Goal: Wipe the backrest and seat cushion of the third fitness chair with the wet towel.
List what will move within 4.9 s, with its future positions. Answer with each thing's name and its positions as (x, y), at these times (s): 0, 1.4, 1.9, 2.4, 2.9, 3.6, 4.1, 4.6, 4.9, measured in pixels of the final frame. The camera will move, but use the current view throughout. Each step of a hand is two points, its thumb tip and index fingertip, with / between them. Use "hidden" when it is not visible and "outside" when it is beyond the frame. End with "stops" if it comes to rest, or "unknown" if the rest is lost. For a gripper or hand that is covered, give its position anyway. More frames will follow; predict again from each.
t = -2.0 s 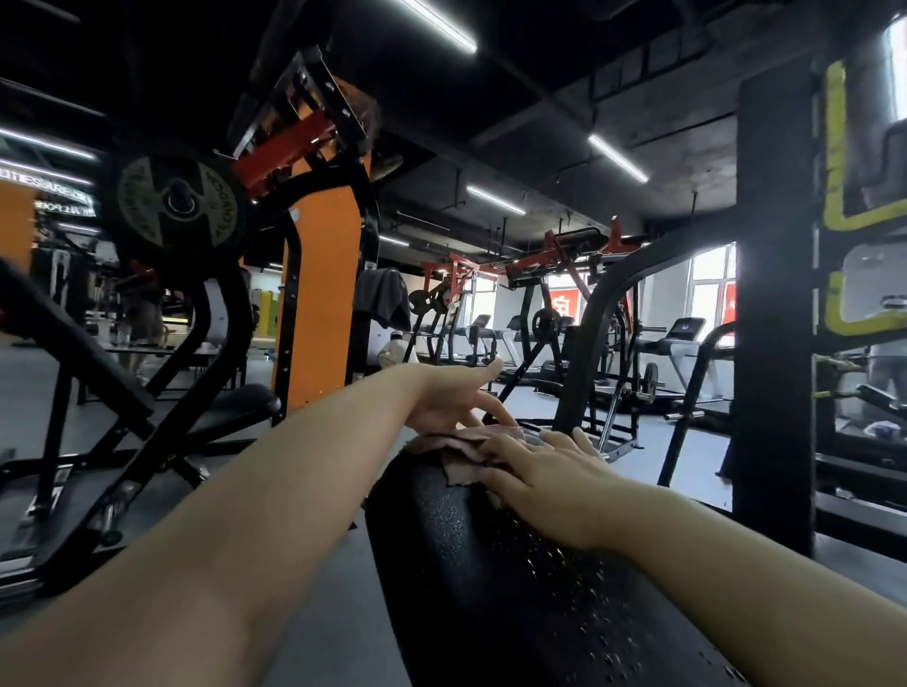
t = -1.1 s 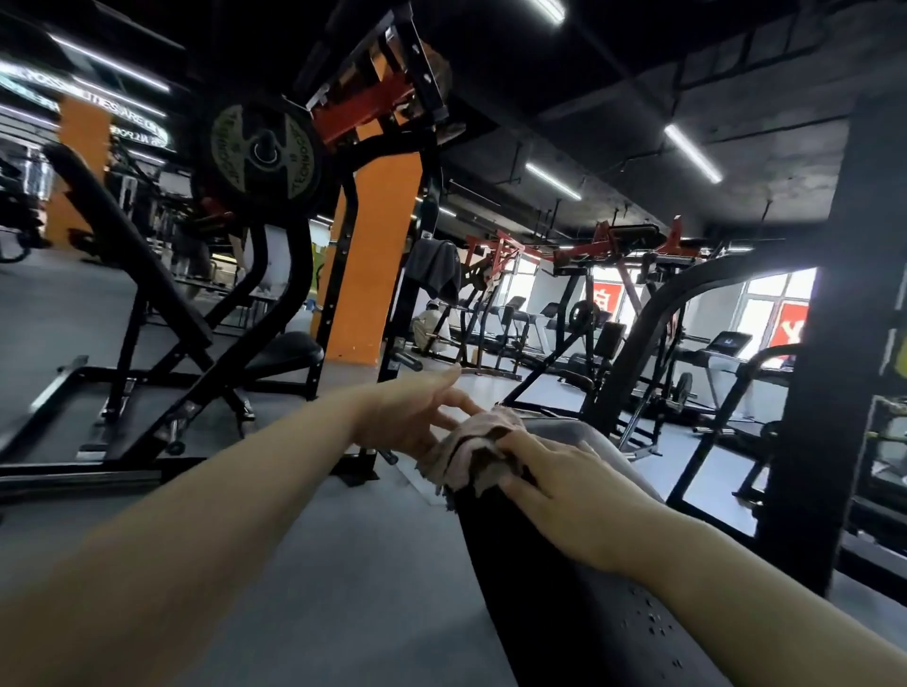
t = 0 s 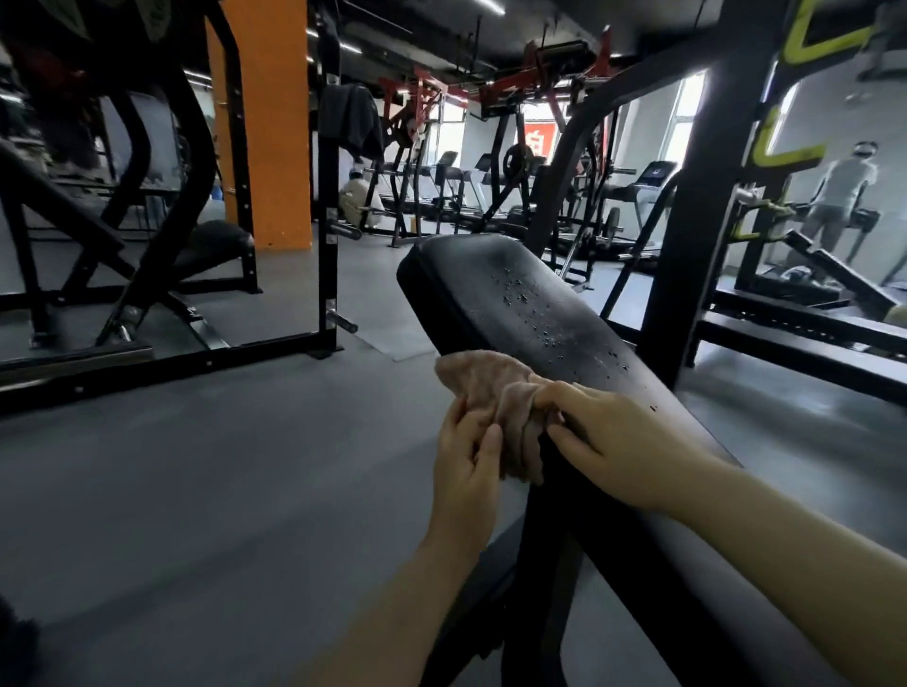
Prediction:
pinkish-gray wet towel: (503, 399) (713, 607) outside outside outside outside outside outside outside
left hand: (500, 423)/(520, 416) (576, 513)/(578, 477) outside outside outside outside outside outside outside
right hand: (548, 424)/(527, 409) (594, 524)/(626, 477) outside outside outside outside outside outside outside

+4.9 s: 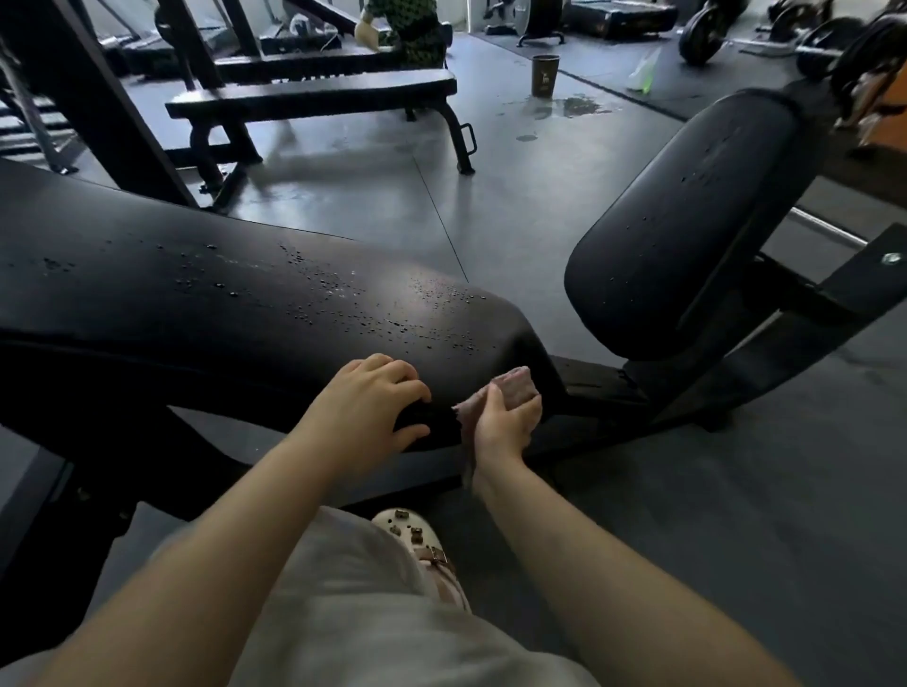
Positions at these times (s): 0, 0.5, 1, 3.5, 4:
pinkish-gray wet towel: (493, 398) (521, 444) (529, 457) (334, 415) (153, 375)
left hand: (416, 444)/(419, 410) (518, 381)/(506, 361) (503, 462)/(516, 458) (286, 416)/(230, 434) (68, 373)/(29, 424)
right hand: (493, 386)/(532, 391) (528, 398)/(520, 370) (540, 439)/(541, 441) (332, 354)/(321, 365) (183, 341)/(138, 327)

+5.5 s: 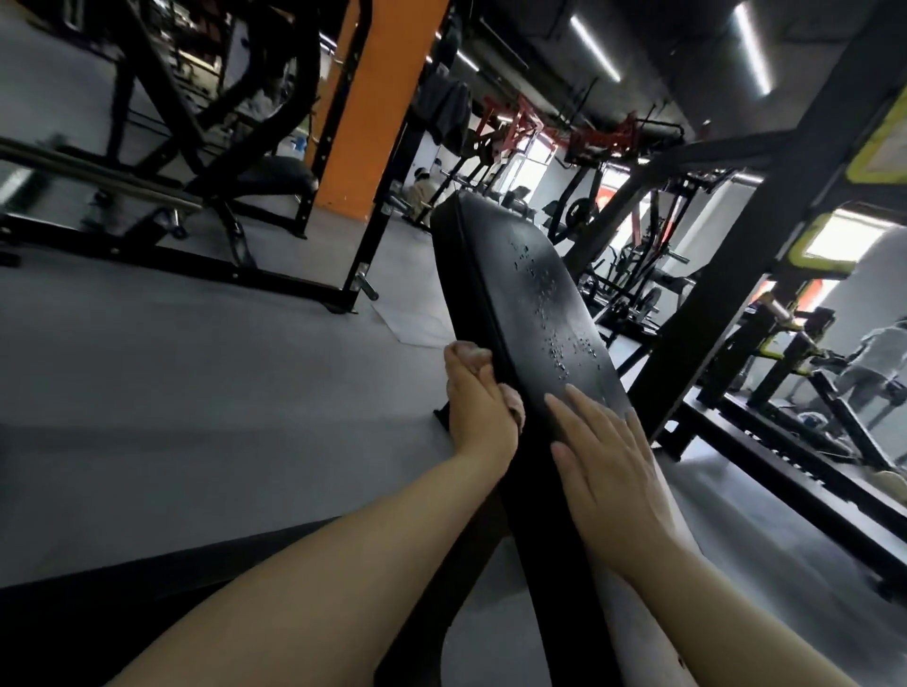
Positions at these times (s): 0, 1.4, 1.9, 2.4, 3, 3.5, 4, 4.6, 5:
pinkish-gray wet towel: (492, 382) (448, 227) (505, 422) outside outside outside outside outside hidden
left hand: (473, 352)/(493, 365) (455, 214)/(470, 218) (508, 420)/(522, 418) outside outside outside outside outside unknown
right hand: (558, 441)/(546, 396) (527, 359)/(514, 335) (571, 445)/(567, 410) outside outside outside unknown

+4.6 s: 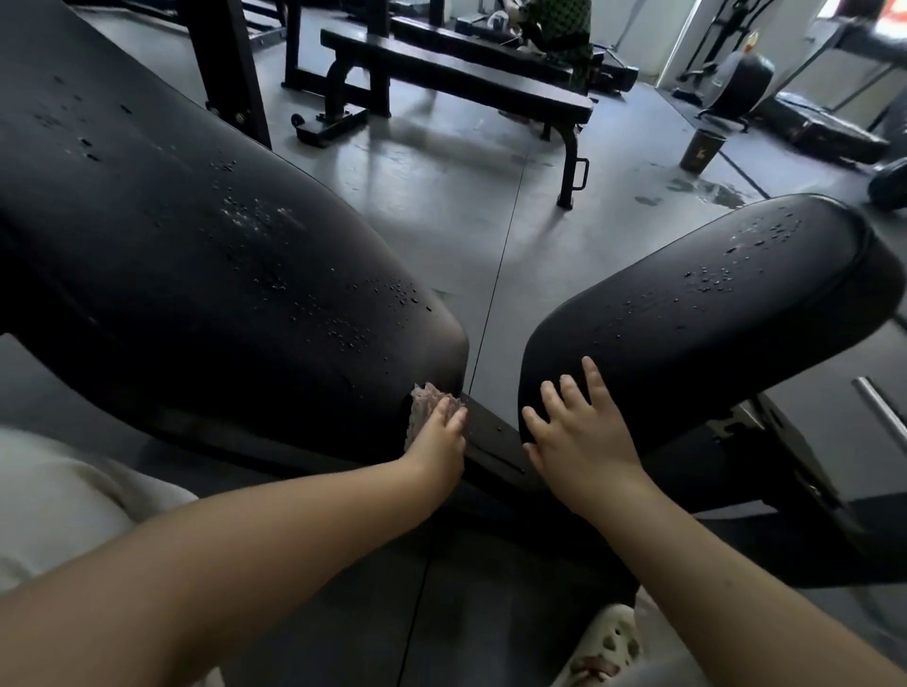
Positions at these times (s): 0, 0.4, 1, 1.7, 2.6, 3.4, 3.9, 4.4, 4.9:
pinkish-gray wet towel: (429, 409) (505, 440) (534, 377) (535, 393) (543, 444) (669, 353) (843, 246) (854, 254) (741, 375)
left hand: (448, 468)/(461, 432) (493, 413)/(514, 401) (542, 363)/(522, 347) (538, 389)/(515, 368) (600, 476)/(522, 414) (673, 420)/(706, 348) (870, 322)/outside (799, 366)/(799, 245) (649, 404)/(692, 324)
right hand: (515, 429)/(517, 382) (567, 445)/(559, 409) (581, 420)/(595, 392) (580, 417)/(593, 386) (632, 419)/(630, 369) (756, 370)/(742, 330) outside (800, 280)/(866, 270) (707, 360)/(794, 362)

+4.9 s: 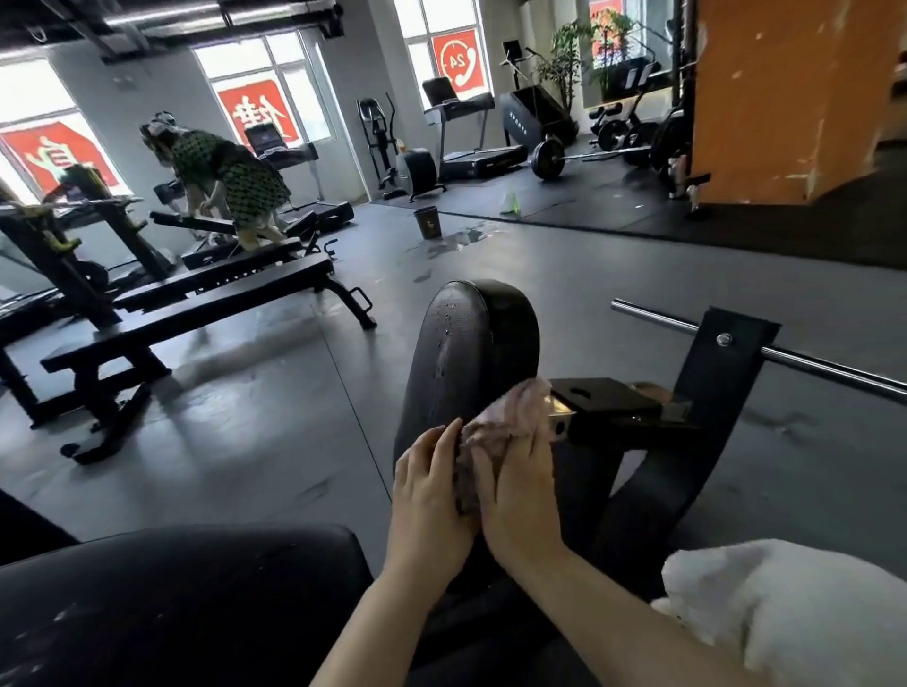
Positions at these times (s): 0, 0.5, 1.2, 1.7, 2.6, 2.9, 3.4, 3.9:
pinkish-gray wet towel: (503, 425) (492, 423) (486, 475) (486, 541) (498, 348) (498, 315) (498, 335) (493, 336)
left hand: (482, 486)/(456, 412) (456, 582)/(441, 497) (427, 609)/(443, 517) (452, 598)/(444, 516) (509, 412)/(469, 351) (520, 340)/(460, 300) (555, 329)/(452, 298) (564, 338)/(460, 293)
right hand: (472, 441)/(525, 385) (466, 421)/(519, 366) (456, 473)/(514, 418) (458, 564)/(503, 516) (462, 332)/(464, 270) (448, 302)/(429, 297) (461, 321)/(431, 293) (480, 338)/(434, 299)

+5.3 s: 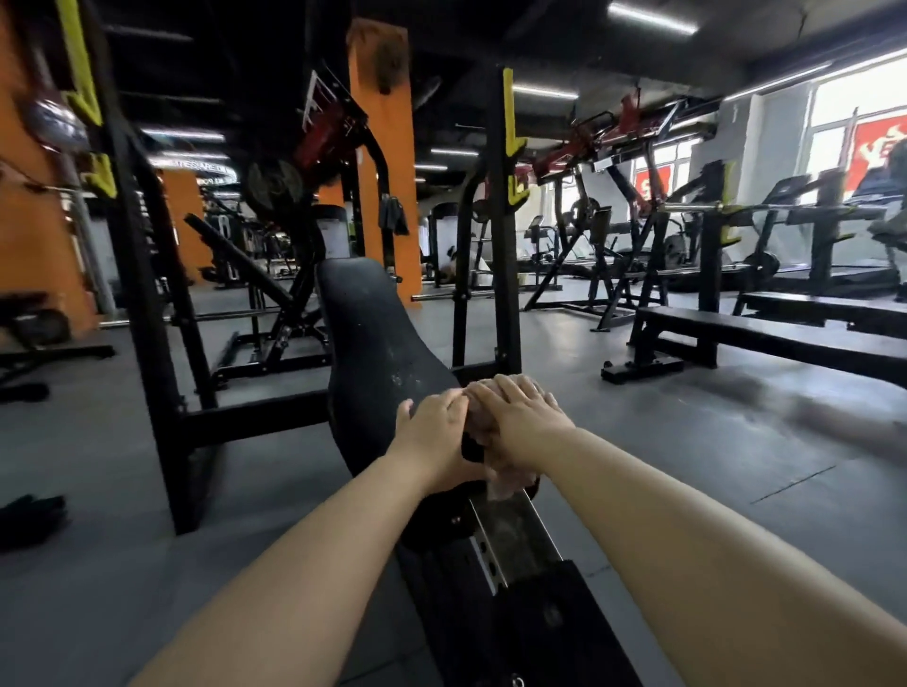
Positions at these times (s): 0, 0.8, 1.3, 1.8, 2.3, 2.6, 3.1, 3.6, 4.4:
pinkish-gray wet towel: (496, 450) (519, 429) (528, 436) (526, 439) (552, 453) (536, 433) (523, 429) (524, 439) (506, 435)
left hand: (500, 463)/(468, 384) (517, 461)/(493, 373) (534, 441)/(513, 367) (526, 450)/(506, 372) (563, 457)/(560, 386) (556, 448)/(528, 376) (570, 460)/(531, 394) (545, 449)/(521, 406) (571, 454)/(535, 409)
right hand: (480, 448)/(468, 377) (499, 428)/(483, 371) (507, 425)/(498, 370) (511, 425)/(492, 369) (539, 443)/(522, 386) (532, 429)/(508, 373) (523, 431)/(503, 372) (529, 468)/(522, 419) (538, 474)/(515, 470)

